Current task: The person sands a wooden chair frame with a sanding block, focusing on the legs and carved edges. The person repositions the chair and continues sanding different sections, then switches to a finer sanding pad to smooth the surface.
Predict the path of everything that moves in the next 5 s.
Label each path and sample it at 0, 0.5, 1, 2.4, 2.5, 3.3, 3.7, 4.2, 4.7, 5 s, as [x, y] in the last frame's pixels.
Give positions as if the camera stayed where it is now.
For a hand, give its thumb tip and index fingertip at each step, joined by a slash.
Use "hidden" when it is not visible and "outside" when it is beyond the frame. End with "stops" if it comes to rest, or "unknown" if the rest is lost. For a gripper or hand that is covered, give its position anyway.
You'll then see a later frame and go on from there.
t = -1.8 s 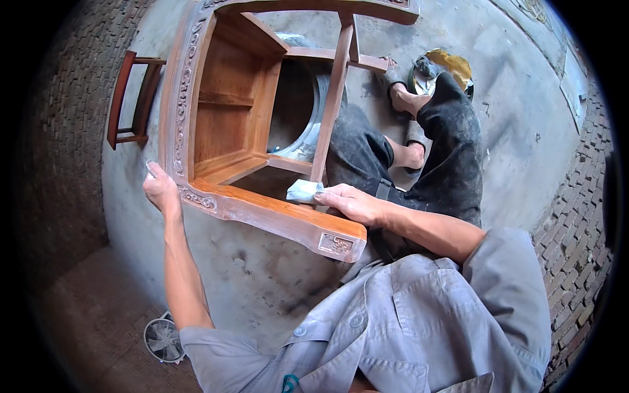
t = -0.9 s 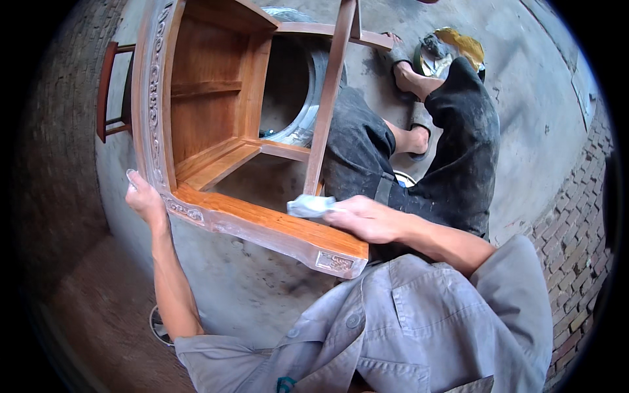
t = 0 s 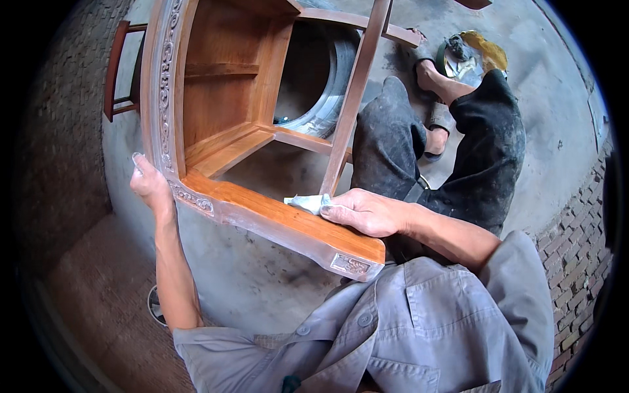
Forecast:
carved wooden chair: [254, 103] [254, 106] [254, 105] [251, 103] [250, 102] [238, 78] [270, 58] [262, 83] [264, 82] [256, 92]
folded pale blue sandpaper: [308, 203] [325, 209] [332, 209] [363, 242] [348, 242] [239, 166] [180, 169] [504, 115] [477, 92] [466, 80]
small gray scraper blade: [138, 163] [136, 167] [133, 169] [144, 158] [144, 154] [152, 146] hidden hidden hidden hidden
left hand: [138, 153]/[152, 164] [136, 157]/[152, 165] [133, 162]/[147, 168] [142, 150]/[157, 160] [142, 149]/[158, 159] [147, 137]/[168, 139] [153, 141]/[168, 148] [139, 152]/[148, 157] [135, 163]/[149, 170] [135, 172]/[149, 179]
right hand: [325, 211]/[330, 223] [343, 217]/[343, 226] [350, 213]/[345, 233] [378, 270]/[352, 241] [367, 268]/[339, 238] [270, 165]/[221, 148] [211, 152]/[180, 156] [507, 111]/[503, 112] [462, 88]/[471, 97] [459, 85]/[468, 91]

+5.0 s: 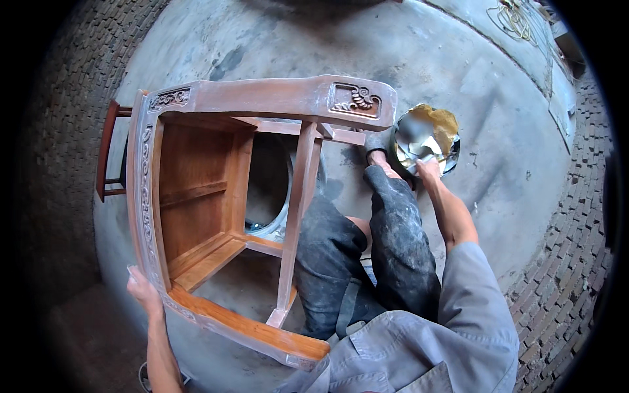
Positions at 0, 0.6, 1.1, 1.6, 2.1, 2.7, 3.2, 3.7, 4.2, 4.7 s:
carved wooden chair: [228, 201] [230, 194] [229, 193] [230, 193] [228, 197] [232, 205] [232, 212] [235, 203] [235, 210] [235, 224]
red sanding block: hidden [375, 132] [369, 139] [357, 136] [366, 138] [321, 174] [337, 153] [329, 176] [322, 193] [321, 216]
right hand: [418, 161]/[428, 163] [387, 138]/[376, 124] [364, 155]/[353, 133] [357, 152]/[346, 130] [368, 153]/[356, 134] [332, 188]/[319, 176] [345, 159]/[340, 141] [343, 192]/[321, 163] [331, 170]/[330, 167] [335, 209]/[316, 216]

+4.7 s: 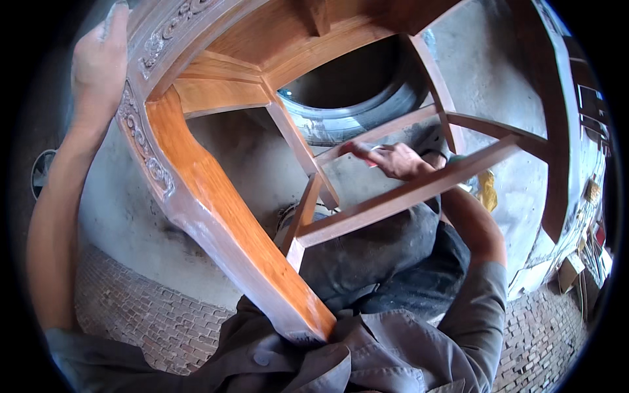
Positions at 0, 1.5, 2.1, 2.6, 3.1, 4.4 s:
carved wooden chair: [310, 84] [279, 95] [301, 88] [290, 99] [301, 86] [346, 56]
red sanding block: [358, 151] [301, 151] [295, 113] [335, 193] [339, 206] [439, 109]
small gray scraper blade: [110, 20] hidden hidden hidden hidden [110, 42]
left hand: [118, 13]/[118, 30] [118, 4]/[119, 35] outside/[147, 13] outside/[142, 17] [118, 33]/[111, 38] [121, 26]/[135, 37]
right hand: [374, 159]/[354, 147] [313, 156]/[293, 157] [309, 132]/[288, 127] [351, 189]/[338, 190] [358, 208]/[333, 202] [423, 115]/[454, 113]

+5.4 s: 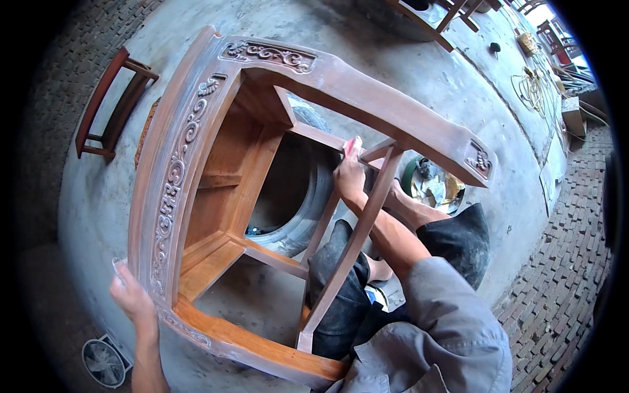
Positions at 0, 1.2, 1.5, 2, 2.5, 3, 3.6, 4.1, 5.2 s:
carved wooden chair: [254, 192] [247, 205] [243, 203] [242, 209] [245, 206] [241, 209] [223, 205] [214, 212] [212, 204]
red sanding block: [351, 148] [483, 158] [469, 132] [465, 140] [380, 93] [314, 68] [263, 46] [277, 50] [293, 37]
small gray scraper blade: [119, 271] [138, 211] [136, 211] [131, 213] [143, 212] stops
left hand: [118, 262]/[131, 265] [134, 207]/[147, 216] [133, 206]/[145, 217] [134, 208]/[148, 220] [139, 206]/[151, 221] [138, 207]/[150, 220] [140, 206]/[154, 220] [138, 213]/[153, 228] [137, 211]/[152, 224]
right hand: [344, 168]/[360, 144] [463, 179]/[474, 149] [457, 164]/[458, 133] [450, 164]/[460, 123] [384, 121]/[381, 74] [327, 99]/[317, 54] [262, 76]/[254, 39] [287, 87]/[263, 60] [292, 69]/[277, 60]

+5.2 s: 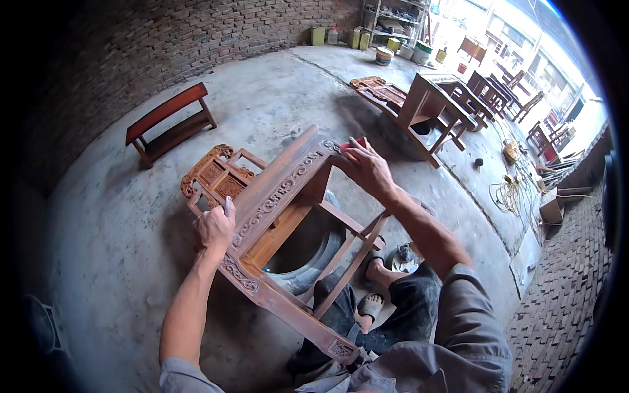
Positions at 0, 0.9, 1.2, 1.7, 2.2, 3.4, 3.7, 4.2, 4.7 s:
carved wooden chair: [293, 211] [288, 208] [286, 209] [284, 208] [286, 217] [277, 226] [277, 221] [287, 217] [271, 232]
red sanding block: [353, 147] [338, 124] [330, 131] [321, 132] [271, 187] [219, 234] [285, 157] [322, 130] [267, 180]
left hand: [230, 199]/[224, 216] [230, 198]/[224, 219] [234, 198]/[228, 219] [233, 197]/[227, 218] [234, 195]/[228, 214] [244, 335]/[241, 327] [262, 268]/[261, 263] [283, 262]/[279, 269] [284, 267]/[274, 277]
right hand: [348, 163]/[342, 156] [330, 139]/[326, 133] [321, 148]/[314, 145] [326, 146]/[319, 141] [279, 194]/[265, 192] [230, 236]/[220, 228] [271, 184]/[267, 173] [315, 141]/[315, 133] [278, 213]/[252, 211]

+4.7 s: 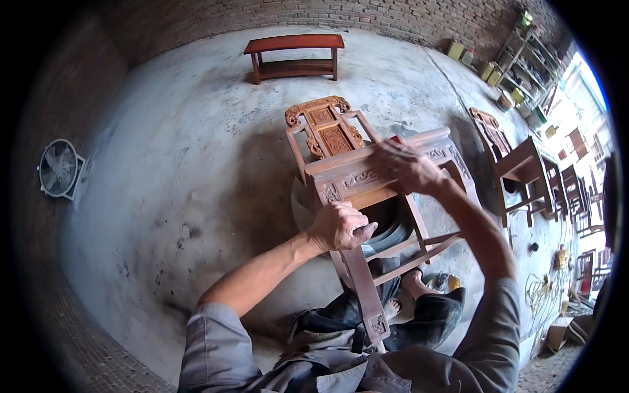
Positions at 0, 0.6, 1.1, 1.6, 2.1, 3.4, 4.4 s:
carved wooden chair: [369, 192] [382, 187] [389, 190] [390, 187] [387, 185] [399, 203] [370, 187]
red sanding block: [391, 146] [384, 145] [452, 148] [349, 173] [377, 175] [367, 232] [327, 183]
left hand: [372, 226]/[356, 230] [363, 226]/[348, 231] [362, 222]/[346, 229] [360, 216]/[355, 217] [329, 142]/[316, 153] [310, 194]/[331, 188] [335, 195]/[342, 182]
right hand: [384, 179]/[365, 165] [390, 169]/[378, 155] [438, 155]/[437, 143] [361, 192]/[352, 172] [374, 191]/[369, 173] [382, 226]/[363, 228] [489, 222]/[484, 229]

